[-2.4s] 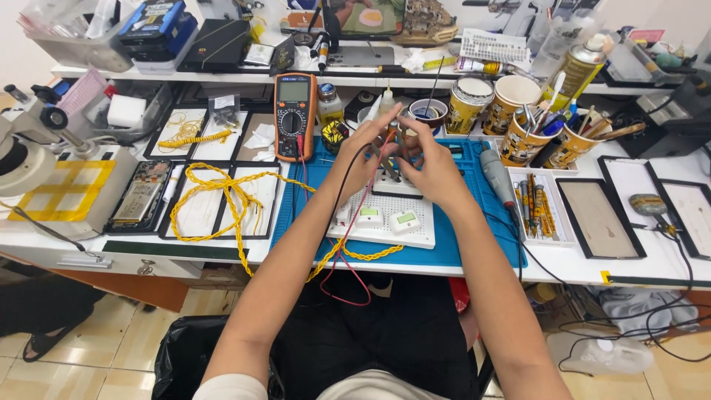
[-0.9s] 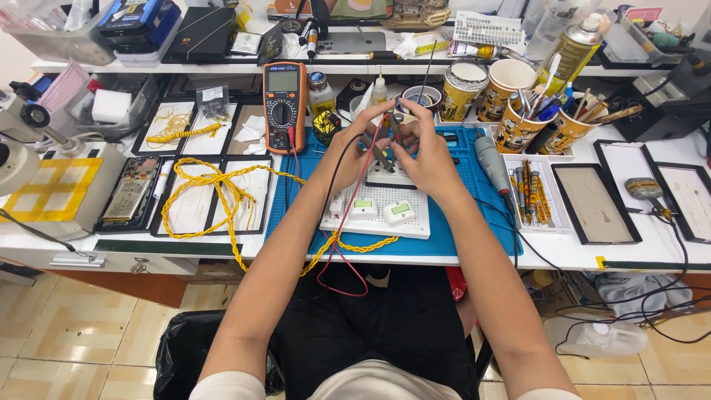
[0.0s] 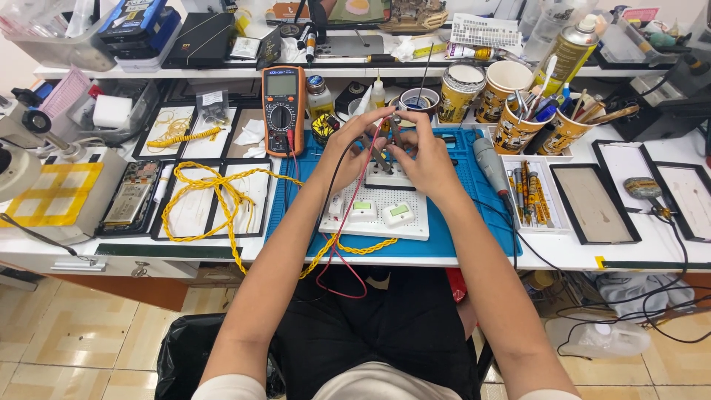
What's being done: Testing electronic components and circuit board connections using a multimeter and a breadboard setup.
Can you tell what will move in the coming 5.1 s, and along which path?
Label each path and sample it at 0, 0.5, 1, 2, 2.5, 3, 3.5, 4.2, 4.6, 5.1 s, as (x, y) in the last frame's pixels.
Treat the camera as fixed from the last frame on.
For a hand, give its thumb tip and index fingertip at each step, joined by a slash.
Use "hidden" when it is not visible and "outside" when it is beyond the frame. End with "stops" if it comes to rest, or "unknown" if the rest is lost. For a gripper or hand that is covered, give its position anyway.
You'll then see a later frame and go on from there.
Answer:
yellow precision screwdriver: (384, 128) (382, 124) (384, 129) (366, 122) (374, 121) (372, 121) (367, 121) (372, 120) (378, 127) (379, 127)
left hand: (384, 138)/(390, 108) (382, 134)/(384, 104) (386, 140)/(388, 111) (370, 130)/(365, 106) (378, 138)/(375, 104) (379, 136)/(373, 104) (373, 127)/(364, 103) (369, 123)/(372, 103) (382, 137)/(382, 107) (378, 134)/(382, 110)
right hand: (389, 148)/(397, 113) (389, 154)/(387, 127) (391, 154)/(404, 99) (396, 140)/(392, 108) (391, 150)/(393, 119) (391, 139)/(396, 110) (388, 141)/(393, 109) (390, 138)/(383, 118) (395, 130)/(390, 107) (405, 126)/(394, 106)

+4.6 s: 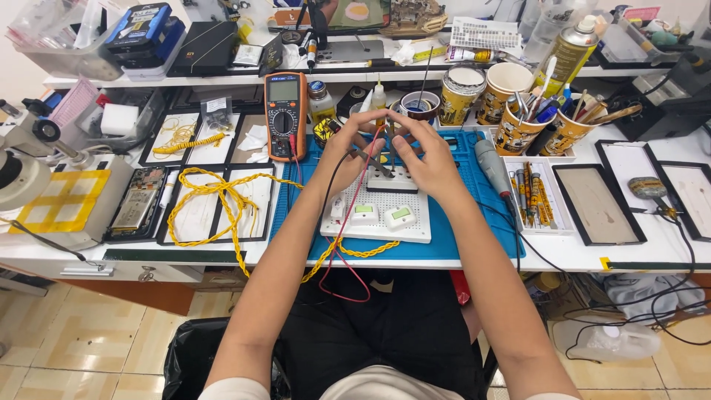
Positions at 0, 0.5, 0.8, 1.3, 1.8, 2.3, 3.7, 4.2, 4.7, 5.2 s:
black multimeter probe: (371, 161) (369, 162) (366, 158) (368, 158) (374, 163) (369, 160) (371, 162) (370, 160) (365, 156) (381, 145)
red multimeter probe: (391, 142) (396, 147) (390, 143) (394, 141) (394, 136) (394, 140) (396, 132) (406, 135) stops
yellow precision screwdriver: (379, 131) (380, 131) (377, 126) (366, 123) (378, 136) (364, 128) hidden hidden (369, 125) hidden
left hand: (383, 140)/(382, 111) (379, 137)/(382, 115) (372, 138)/(378, 111) (357, 138)/(363, 109) (377, 135)/(380, 118) (372, 130)/(370, 112) (391, 157)/(391, 129) (380, 149)/(382, 105) (359, 160)/(355, 112) (388, 144)/(390, 130)
right hand: (395, 134)/(390, 111) (405, 129)/(395, 110) (396, 133)/(384, 115) (387, 156)/(393, 112) (391, 150)/(398, 117) (393, 155)/(393, 118) (398, 157)/(400, 106) (399, 149)/(402, 107) (408, 139)/(409, 100) (407, 137)/(398, 117)

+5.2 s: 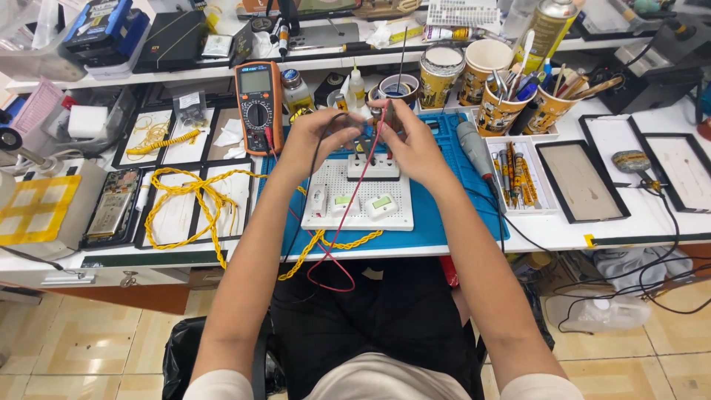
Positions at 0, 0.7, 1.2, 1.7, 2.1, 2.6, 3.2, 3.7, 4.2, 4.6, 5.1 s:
black multimeter probe: (357, 133) (369, 121) (347, 127) (373, 123) (382, 122) (379, 124) (362, 120) (357, 125) (357, 134) (331, 142) (334, 143)
red multimeter probe: (388, 120) (389, 125) (389, 127) (395, 125) (405, 126) (408, 127) (408, 127) (407, 128) (404, 130) (402, 136) (411, 117)
left hand: (363, 132)/(365, 118) (376, 106)/(380, 87) (353, 116)/(355, 91) (382, 111)/(386, 88) (382, 112)/(391, 84) (389, 111)/(393, 94) (368, 102)/(368, 83) (364, 110)/(365, 95) (363, 121)/(362, 101) (335, 155)/(335, 101) (349, 117)/(346, 89)
right hand: (384, 124)/(373, 103) (380, 125)/(372, 109) (376, 125)/(370, 107) (383, 120)/(376, 108) (393, 118)/(385, 116) (385, 115)/(385, 118) (388, 119)/(381, 116) (386, 125)/(380, 120) (373, 138)/(389, 138) (390, 179)/(396, 196) (364, 133)/(365, 95)

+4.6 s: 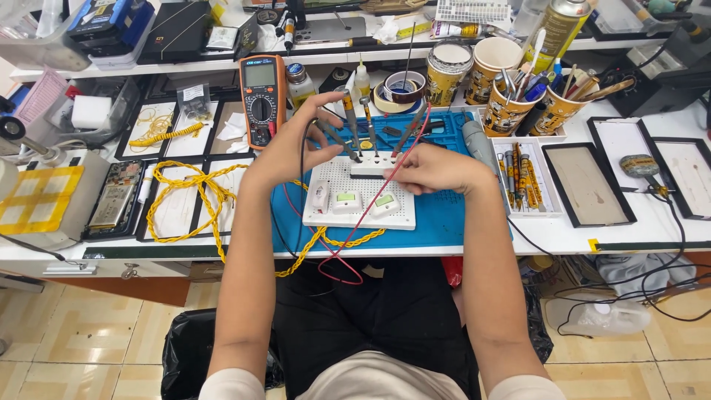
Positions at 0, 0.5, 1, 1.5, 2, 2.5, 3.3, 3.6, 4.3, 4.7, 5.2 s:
red multimeter probe: (408, 133) (417, 114) (418, 124) stops
orange and black precision screwdriver: (369, 120) (365, 113) (376, 121) (373, 130) (369, 127) (368, 129) (374, 126) (367, 127) (373, 127) (375, 128) (372, 136)
left hand: (339, 151)/(341, 96) (354, 113)/(352, 84) (361, 118)/(352, 87) (350, 108)/(343, 92) (353, 111)/(346, 92) (362, 120)/(355, 97) (359, 120)/(354, 94) (352, 116)/(345, 91) (362, 129)/(352, 97) (361, 131)/(353, 88) (355, 120)/(352, 93)
right hand: (394, 177)/(400, 194) (370, 130)/(371, 91) (374, 132)/(371, 97) (375, 138)/(369, 101) (371, 137)/(368, 102) (371, 140)/(365, 107) (378, 140)/(377, 103) (374, 140)/(365, 104) (374, 137)/(373, 103) (376, 136)/(378, 105) (373, 145)/(369, 113)

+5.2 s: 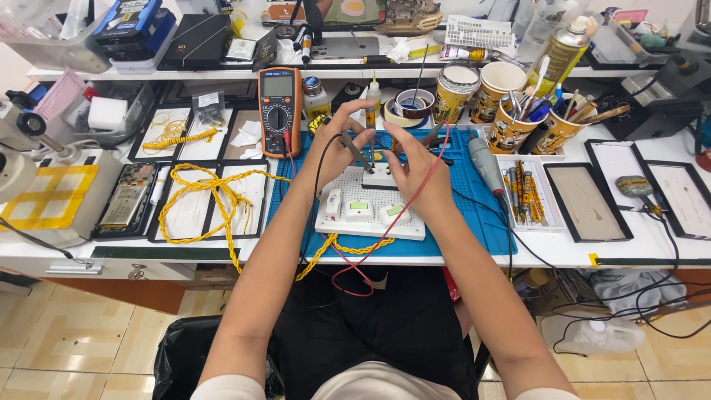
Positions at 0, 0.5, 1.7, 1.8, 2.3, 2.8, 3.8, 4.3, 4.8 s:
yellow precision screwdriver: (370, 120) (368, 122) (375, 127) (370, 122) (368, 139) (365, 133) (356, 122) stops
orange and black precision screwdriver: (394, 146) (394, 145) (396, 145) (401, 141) (387, 153) (401, 145) (414, 142) (410, 146) (408, 146)
left hand: (371, 131)/(370, 105) (374, 133)/(368, 107) (374, 132)/(378, 111) (370, 128)/(369, 105) (368, 125)/(372, 121) (364, 119)/(369, 109) (366, 123)/(366, 102) (368, 126)/(367, 94) (366, 127)/(365, 88)
right hand: (389, 155)/(387, 125) (388, 154)/(386, 125) (388, 152)/(389, 125) (393, 151)/(398, 125) (382, 160)/(379, 139) (394, 150)/(396, 126) (403, 152)/(418, 120) (402, 159)/(407, 127) (397, 158)/(410, 127)

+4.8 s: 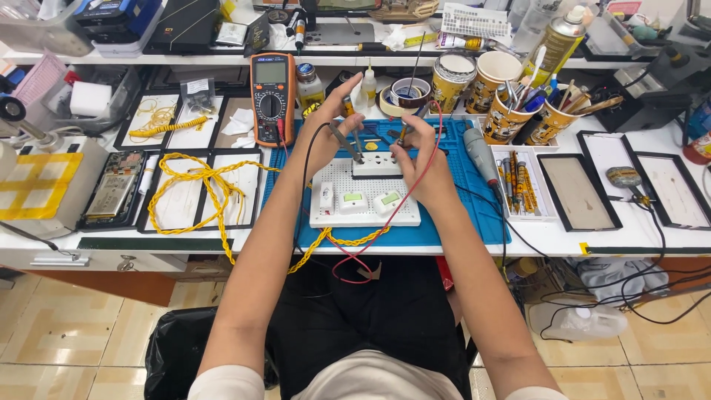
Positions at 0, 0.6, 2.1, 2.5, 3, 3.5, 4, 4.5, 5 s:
yellow precision screwdriver: (350, 112) (352, 121) (364, 124) (355, 117) (359, 111) (362, 113) (362, 111) (362, 109) (351, 115)
orange and black precision screwdriver: (403, 136) (408, 137) (397, 136) (405, 136) (406, 135) (394, 139) (386, 137) (391, 132) (382, 139)
left hand: (362, 115)/(361, 75) (350, 101)/(366, 91) (371, 117)/(372, 100) (356, 104)/(354, 90) (362, 112)/(356, 86) (366, 119)/(365, 88) (368, 117)/(368, 85) (366, 117)/(366, 87) (348, 97)/(355, 90)
right hand: (393, 148)/(406, 116) (407, 139)/(420, 120) (396, 149)/(400, 121) (400, 146)/(410, 120) (405, 142)/(420, 121) (391, 151)/(404, 124) (387, 156)/(386, 118) (397, 150)/(399, 115) (388, 157)/(385, 120)

